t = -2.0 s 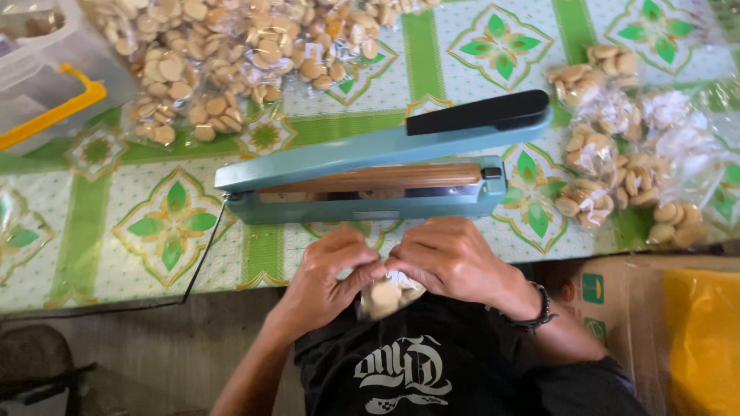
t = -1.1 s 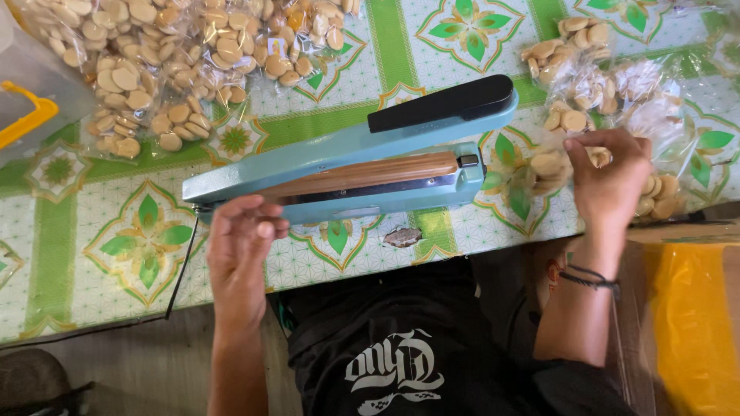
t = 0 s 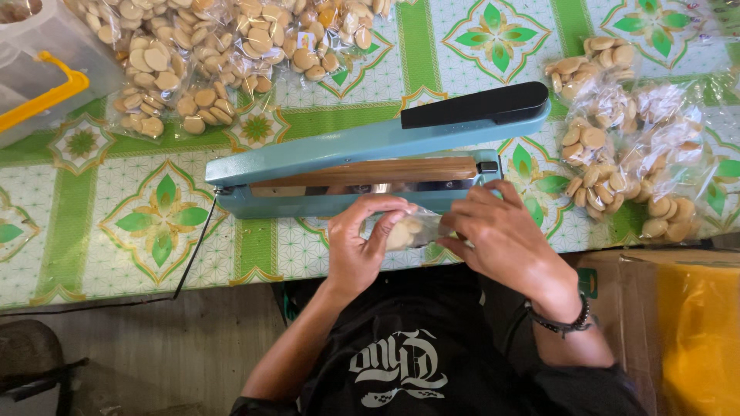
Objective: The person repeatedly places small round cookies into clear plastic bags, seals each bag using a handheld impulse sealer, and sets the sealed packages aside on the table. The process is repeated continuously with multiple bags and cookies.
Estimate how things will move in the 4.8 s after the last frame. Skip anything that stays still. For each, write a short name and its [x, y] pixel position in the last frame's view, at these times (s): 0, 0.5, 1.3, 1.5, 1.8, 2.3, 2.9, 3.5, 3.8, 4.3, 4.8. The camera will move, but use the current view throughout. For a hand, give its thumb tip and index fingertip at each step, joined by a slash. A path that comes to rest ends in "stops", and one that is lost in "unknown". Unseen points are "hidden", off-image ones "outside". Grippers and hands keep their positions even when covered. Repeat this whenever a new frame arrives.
blue impulse sealer with black handle: [370, 165] [370, 165] [370, 165] [370, 165] [349, 182] [359, 177] [355, 178] [362, 165] stops
clear bag of round cookies: [407, 230] [384, 234] [383, 210] [343, 209] [332, 215] [336, 214] [336, 214] [345, 221] [349, 252] [230, 84] hidden
left hand: [402, 211]/[403, 201] [377, 218]/[378, 206] [384, 220]/[385, 211] [345, 217]/[348, 208] [329, 214]/[337, 207] [329, 211]/[341, 207] [329, 212]/[341, 208] [344, 236]/[349, 216] [354, 253]/[345, 212] [208, 192]/[198, 173] [246, 222]/[215, 189]
right hand: [440, 245]/[445, 232] [427, 246]/[431, 233] [479, 92]/[483, 69] [566, 13]/[570, 19] [402, 120]/[411, 120] [413, 130]/[407, 143] [405, 132]/[403, 130] [378, 164]/[371, 147] [354, 231]/[365, 219] [510, 201]/[497, 208] [625, 162]/[632, 160]

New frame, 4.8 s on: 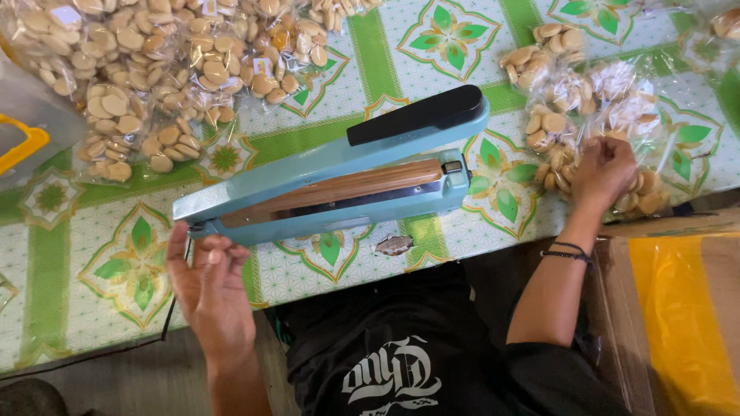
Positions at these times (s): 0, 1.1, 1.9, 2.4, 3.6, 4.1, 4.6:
blue impulse sealer with black handle: [333, 181] [333, 181] [333, 181] [333, 181] [325, 201] [323, 196] [319, 197]
clear bag of round cookies: [562, 170] [377, 268] [387, 213] [385, 224] [344, 233] stops
left hand: [219, 255]/[185, 225] [340, 250]/[360, 223] [321, 221]/[323, 217] [379, 227]/[390, 226] [344, 228]/[352, 223] stops
right hand: [595, 145]/[602, 141] [410, 226]/[410, 225] [398, 172]/[400, 172] [390, 169]/[393, 152] [368, 145]/[382, 154] [372, 143]/[374, 154] [362, 131]/[358, 110]

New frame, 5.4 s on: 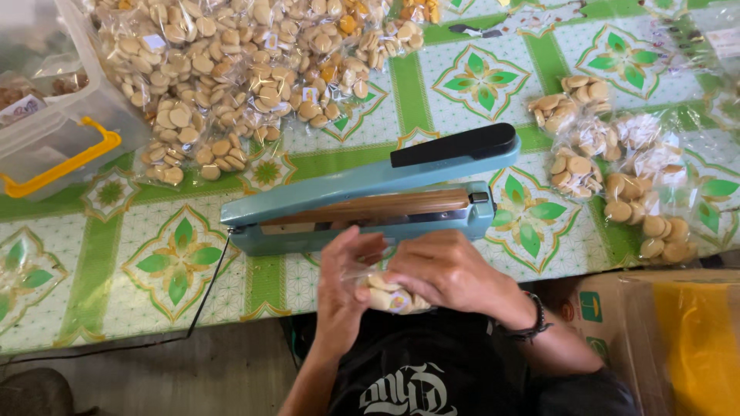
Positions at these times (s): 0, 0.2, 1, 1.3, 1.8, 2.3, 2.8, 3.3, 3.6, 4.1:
clear bag of round cookies: [395, 294] [382, 295] [385, 289] [439, 252] hidden hidden hidden hidden hidden hidden
clear bag of round cookies: [553, 112] [553, 112] [553, 112] [553, 112] [553, 112] [553, 112] [553, 112] [553, 112] [548, 112] [575, 217]
left hand: [372, 282]/[365, 252] [337, 264]/[346, 270] [366, 283]/[369, 274] [395, 281]/[368, 252] [405, 284]/[384, 257] [398, 280]/[394, 266] [400, 280]/[398, 271] [400, 282]/[398, 275] [399, 282]/[397, 274] [434, 300]/[433, 263]
right hand: [390, 279]/[396, 270] [385, 275]/[392, 268] [381, 287]/[387, 267] [476, 240]/[495, 227] [532, 38]/[539, 17] [627, 127]/[631, 138] [675, 124]/[671, 136] [579, 132]/[594, 117] [566, 119]/[571, 118] [660, 146]/[648, 157]

